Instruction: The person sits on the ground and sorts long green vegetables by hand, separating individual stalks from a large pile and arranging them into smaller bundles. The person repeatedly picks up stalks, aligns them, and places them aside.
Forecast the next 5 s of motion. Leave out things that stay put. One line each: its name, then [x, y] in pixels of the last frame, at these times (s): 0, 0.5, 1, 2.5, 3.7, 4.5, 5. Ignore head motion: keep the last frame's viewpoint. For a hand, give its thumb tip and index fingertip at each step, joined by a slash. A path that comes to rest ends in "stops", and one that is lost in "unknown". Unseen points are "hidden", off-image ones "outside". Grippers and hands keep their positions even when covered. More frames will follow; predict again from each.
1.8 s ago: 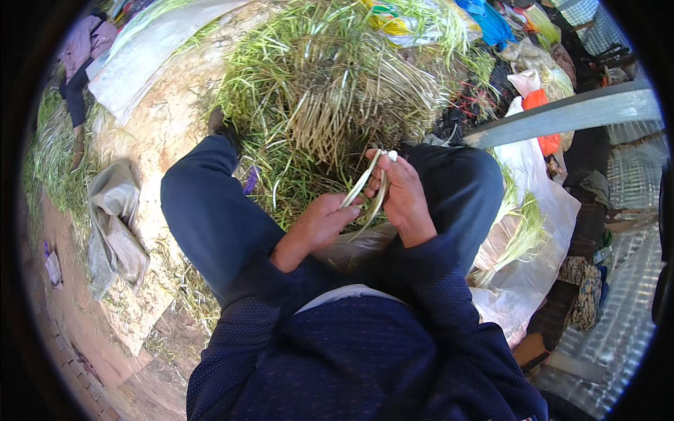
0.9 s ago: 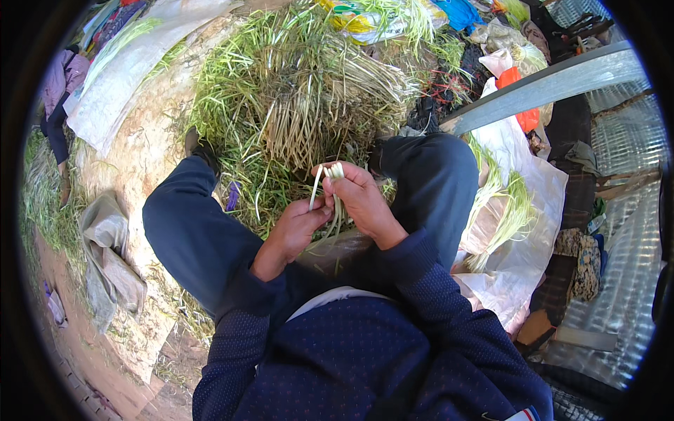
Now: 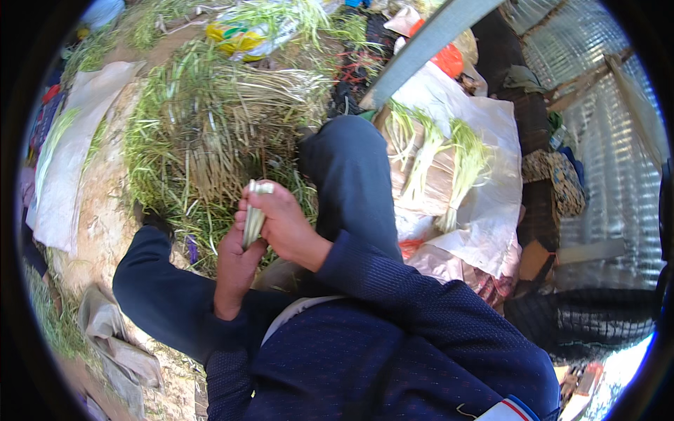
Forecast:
bunch of peeled pale green stalks: [254, 219] [270, 244] [283, 258] [399, 107] [411, 121] [446, 85] [406, 137]
left hand: [265, 243]/[265, 230] [283, 253]/[279, 242] [289, 268]/[292, 262] [264, 251]/[259, 233] [263, 253]/[259, 242] [267, 250]/[264, 239] [270, 249]/[266, 238]
right hand: [253, 194]/[248, 192] [269, 232]/[246, 215] [299, 261]/[276, 240] [471, 122]/[458, 128] [417, 129]/[417, 135] [446, 90]/[446, 95] [402, 147]/[405, 154]

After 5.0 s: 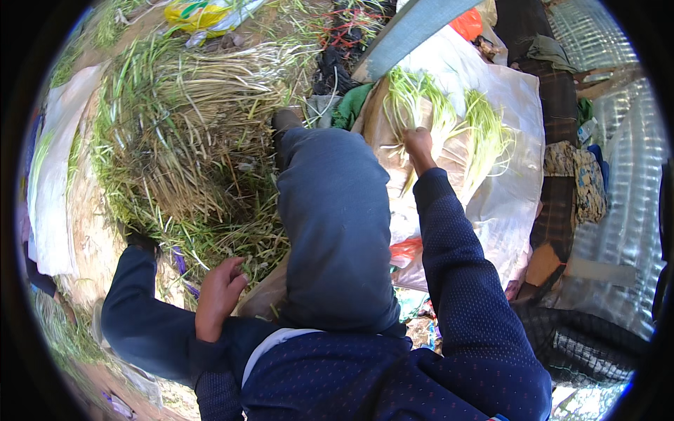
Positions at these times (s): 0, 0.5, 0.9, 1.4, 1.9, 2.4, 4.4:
bunch of peeled pale green stalks: [411, 116] [415, 106] [402, 100] stops
large clump of unpeeled green stalks: [160, 163] [160, 163] [160, 163] [160, 163] [153, 143] [154, 170] [142, 202]
left hand: [246, 278]/[242, 262] [253, 278]/[248, 261] [255, 271]/[249, 254] [183, 218]/[170, 215] [196, 174]/[158, 188] [170, 192]/[168, 194] [90, 292]/[89, 275]
right hand: [406, 129]/[409, 136] [398, 131]/[399, 124] [271, 145]/[256, 126] [213, 219]/[214, 204] [211, 230]/[212, 217] [215, 219]/[216, 205] [206, 187]/[213, 170]

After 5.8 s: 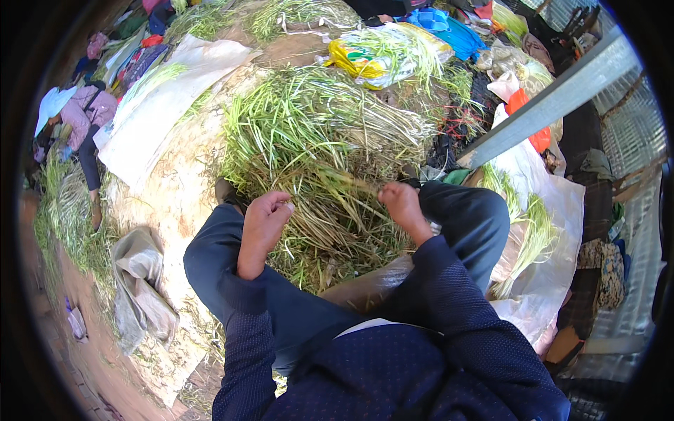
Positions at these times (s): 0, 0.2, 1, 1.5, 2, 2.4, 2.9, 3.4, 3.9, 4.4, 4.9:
single long green stalk: [360, 185] [375, 157] [348, 212] [353, 218] [328, 235] [322, 235] [324, 236] [326, 232] [322, 240] [325, 230] [337, 221]
left hand: [290, 207]/[288, 200] [295, 210]/[295, 205] [335, 226]/[335, 226] [337, 224]/[336, 232] [325, 221]/[329, 229] [324, 227]/[327, 231] [325, 230]/[329, 233] [328, 228]/[331, 232] [302, 217]/[309, 216] [316, 213]/[322, 211] [336, 221]/[338, 224]
right hand: [381, 192]/[384, 197] [402, 161]/[400, 173] [371, 236]/[373, 238] [374, 237]/[373, 229] [340, 261]/[338, 255] [350, 239]/[350, 233] [331, 225]/[331, 231] [333, 225]/[334, 228] [341, 243]/[343, 250] [363, 228]/[360, 223] [331, 205]/[332, 211]

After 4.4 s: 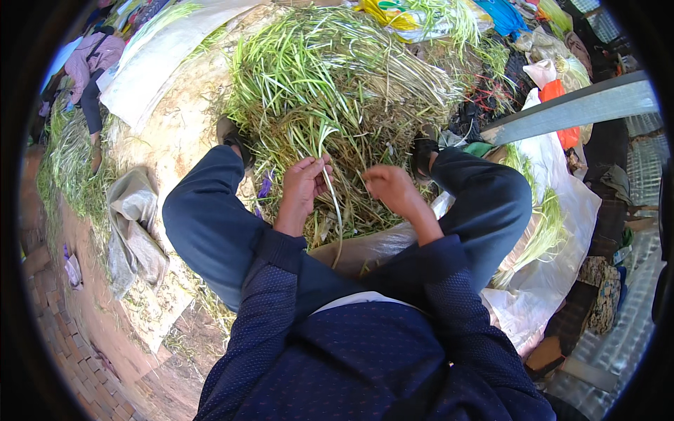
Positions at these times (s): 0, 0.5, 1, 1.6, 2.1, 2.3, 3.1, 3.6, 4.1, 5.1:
single long green stalk: [327, 181] [342, 173] [347, 176] [401, 150] [328, 166] [318, 171] [292, 165] [189, 135] [222, 184] [276, 166]
left hand: [320, 160]/[328, 159] [341, 172]/[344, 176] [339, 168]/[343, 175] [340, 200]/[337, 206] [329, 169]/[332, 170] [315, 162]/[320, 165] [277, 147]/[285, 148] [122, 126]/[132, 117] [190, 153]/[214, 141] [287, 152]/[291, 151]
right hand: [371, 184]/[368, 178] [338, 154]/[339, 160] [345, 157]/[347, 161] [411, 134]/[408, 136] [340, 164]/[341, 167] [338, 167]/[339, 169] [304, 189]/[304, 188] [392, 168]/[389, 169] [338, 183]/[341, 170] [391, 123]/[388, 132]

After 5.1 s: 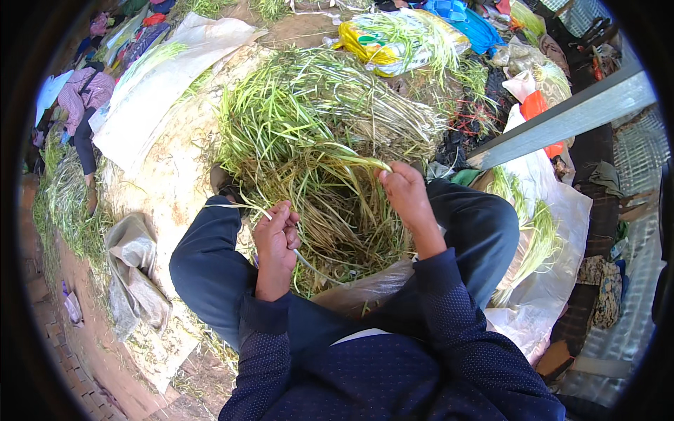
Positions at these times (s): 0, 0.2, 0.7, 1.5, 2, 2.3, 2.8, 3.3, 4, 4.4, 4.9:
single long green stalk: [274, 220] [276, 220] [288, 218] [297, 221] [292, 218] [303, 221] [306, 243] [295, 229] [300, 232] [302, 232] [295, 232]
single long green stalk: [371, 163] [383, 160] [310, 233] [312, 217] [312, 222] [318, 226] [316, 231] [304, 225] [308, 229] [310, 229] [303, 227]
left hand: [283, 207]/[286, 205] [288, 210]/[291, 208] [302, 215]/[307, 217] [315, 221]/[312, 224] [302, 214]/[306, 216] [313, 223]/[319, 223] [312, 224]/[319, 230] [309, 230]/[308, 235] [311, 234]/[312, 239] [314, 235]/[315, 241] [307, 234]/[309, 243]
right hand: [380, 171]/[378, 180] [403, 175]/[390, 177] [319, 243]/[322, 246] [322, 212]/[325, 215] [349, 202]/[351, 209] [323, 215]/[324, 222] [318, 219]/[321, 221] [316, 222]/[317, 224] [311, 229]/[313, 230] [312, 228]/[313, 231] [316, 226]/[319, 229]

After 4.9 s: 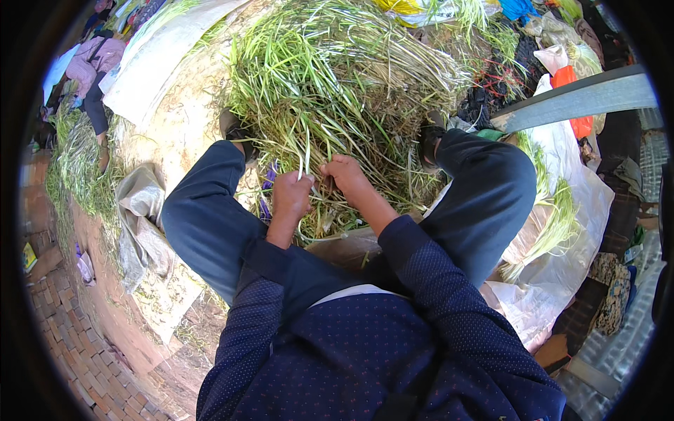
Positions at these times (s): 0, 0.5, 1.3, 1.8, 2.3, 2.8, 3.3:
single long green stalk: [299, 174] [305, 175] [260, 169] [211, 163] [117, 225] [223, 167] [278, 171]
single long green stalk: [307, 168] [313, 172] [293, 179] [261, 173] [141, 192] [226, 161] [282, 169]
left hand: [312, 176]/[312, 185] [315, 179]/[317, 188] [275, 166]/[283, 169] [228, 154]/[241, 157] [57, 193]/[59, 183] [202, 136]/[218, 124] [275, 141]/[292, 142]
right hand: [322, 168]/[324, 172] [317, 172]/[320, 175] [329, 155]/[328, 156] [376, 141]/[375, 143] [370, 182]/[372, 181] [356, 152]/[360, 147] [354, 149]/[357, 155]

